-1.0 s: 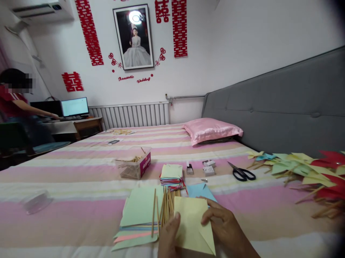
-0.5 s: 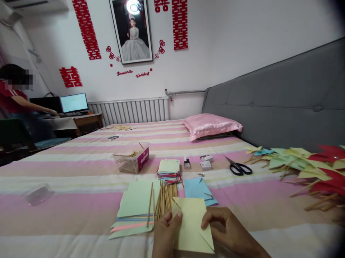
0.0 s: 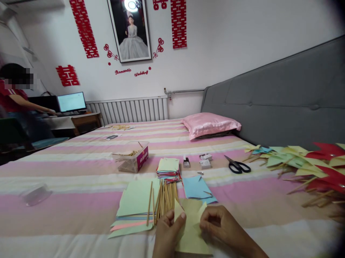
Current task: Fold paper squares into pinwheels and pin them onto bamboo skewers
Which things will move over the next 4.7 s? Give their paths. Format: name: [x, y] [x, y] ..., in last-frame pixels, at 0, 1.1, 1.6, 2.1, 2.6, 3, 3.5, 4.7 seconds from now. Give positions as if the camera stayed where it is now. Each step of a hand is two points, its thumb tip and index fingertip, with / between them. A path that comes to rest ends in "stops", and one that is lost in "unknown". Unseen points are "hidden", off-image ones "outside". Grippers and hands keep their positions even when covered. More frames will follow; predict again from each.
yellow paper square (pinwheel head): [191, 226] [192, 228] [188, 222] [190, 221] [174, 216] [175, 217] [179, 214] [181, 214]
left hand: [187, 213]/[188, 209] [192, 221]/[189, 213] [189, 215]/[185, 210] [190, 218]/[186, 209] [175, 208]/[167, 198] [174, 208]/[170, 199] [179, 210]/[174, 204] [182, 209]/[180, 203]
right hand: [198, 224]/[204, 231] [198, 220]/[202, 223] [191, 215]/[196, 187] [192, 213]/[194, 190] [199, 214]/[193, 205] [191, 232]/[182, 226] [186, 217]/[188, 226] [186, 213]/[190, 200]

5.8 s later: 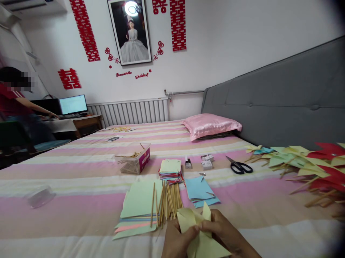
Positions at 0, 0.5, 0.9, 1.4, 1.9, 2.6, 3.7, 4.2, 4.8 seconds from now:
yellow paper square (pinwheel head): [199, 231] [184, 221] [179, 217] [182, 215] [186, 214] [185, 215] [199, 233] [179, 219] [177, 215]
left hand: [200, 225]/[199, 227] [183, 211]/[182, 207] [177, 209]/[175, 200] [182, 210]/[181, 209] [187, 212]/[187, 212] [184, 210]/[185, 209] [198, 228]/[195, 233] [179, 212]/[178, 216] [178, 212]/[176, 220]
right hand: [198, 227]/[196, 229] [205, 205]/[204, 197] [192, 237]/[184, 232] [189, 218]/[191, 225] [191, 215]/[193, 222] [190, 214]/[196, 200] [197, 228]/[195, 202] [199, 218]/[196, 207] [183, 225]/[184, 231]

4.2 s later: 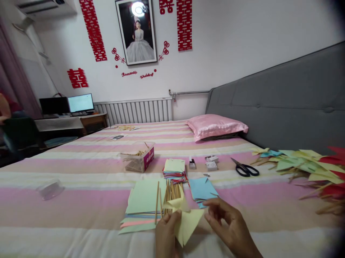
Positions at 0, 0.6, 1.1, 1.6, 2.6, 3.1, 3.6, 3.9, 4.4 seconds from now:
yellow paper square (pinwheel head): [184, 216] [182, 213] [187, 208] [188, 208] [178, 207] [178, 207] [179, 208] [179, 208] [187, 208]
small metal pin: hidden hidden hidden hidden [209, 175] [212, 175] [214, 175] [212, 184] [207, 207]
left hand: [184, 210]/[183, 214] [183, 209]/[181, 218] [189, 210]/[190, 217] [189, 211]/[190, 218] [176, 207]/[177, 212] [175, 209]/[177, 218] [176, 209]/[178, 216] [178, 209]/[180, 214] [185, 209]/[187, 212]
right hand: [205, 217]/[201, 206] [189, 223]/[189, 229] [192, 214]/[194, 223] [192, 216]/[194, 224] [207, 175]/[207, 172] [207, 176]/[207, 174] [216, 168]/[215, 168] [207, 197]/[206, 195] [208, 210]/[207, 209]

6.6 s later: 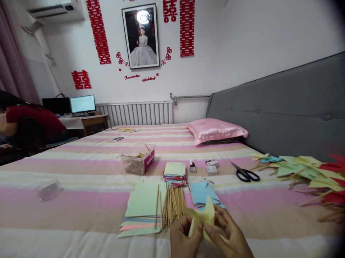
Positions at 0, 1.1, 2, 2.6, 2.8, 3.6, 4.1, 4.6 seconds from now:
yellow paper square (pinwheel head): [202, 220] [205, 223] [204, 223] [210, 225] [211, 225] stops
left hand: [202, 222]/[203, 228] [203, 223]/[205, 228] [205, 224]/[204, 230] [171, 210]/[172, 213] [175, 217]/[177, 219] [172, 211]/[174, 219] [179, 211]/[181, 217] [179, 209]/[181, 215]
right hand: [207, 222]/[207, 209] [206, 223]/[201, 219] [207, 224]/[201, 220] [209, 219]/[205, 216] stops

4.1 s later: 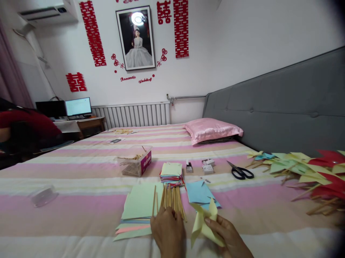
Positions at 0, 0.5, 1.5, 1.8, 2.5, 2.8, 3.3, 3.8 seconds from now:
yellow paper square (pinwheel head): [205, 222] [206, 222] [217, 221] [215, 222] [207, 237] [202, 238] stops
bamboo skewer: hidden hidden [188, 215] [189, 220] [182, 218] stops
left hand: [175, 211]/[177, 217] [175, 210]/[176, 215] [179, 222]/[181, 224] [179, 222]/[179, 225] [180, 215]/[179, 214] [178, 215]/[176, 213] [181, 216]/[178, 216] [181, 217]/[178, 216]
right hand: [204, 219]/[200, 215] [204, 219]/[199, 214] [221, 222]/[215, 217] [216, 220]/[213, 221] [205, 234]/[206, 237] [206, 237]/[206, 235] [208, 236]/[207, 233] [207, 235]/[207, 232]

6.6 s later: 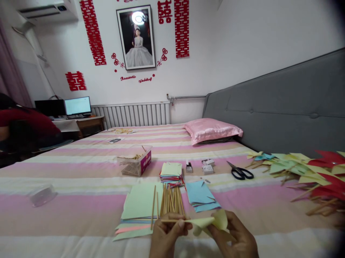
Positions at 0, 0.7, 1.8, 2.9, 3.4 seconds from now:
yellow paper square (pinwheel head): [209, 224] [196, 204] [199, 198] [211, 211] [211, 208]
small metal pin: hidden [194, 200] [198, 197] [211, 210] [210, 206]
bamboo skewer: [186, 221] [183, 217] [187, 217] [198, 227] [199, 225]
left hand: [185, 220]/[183, 219] [183, 217]/[186, 224] [188, 218]/[189, 224] [199, 230]/[198, 234] [200, 229]/[198, 232]

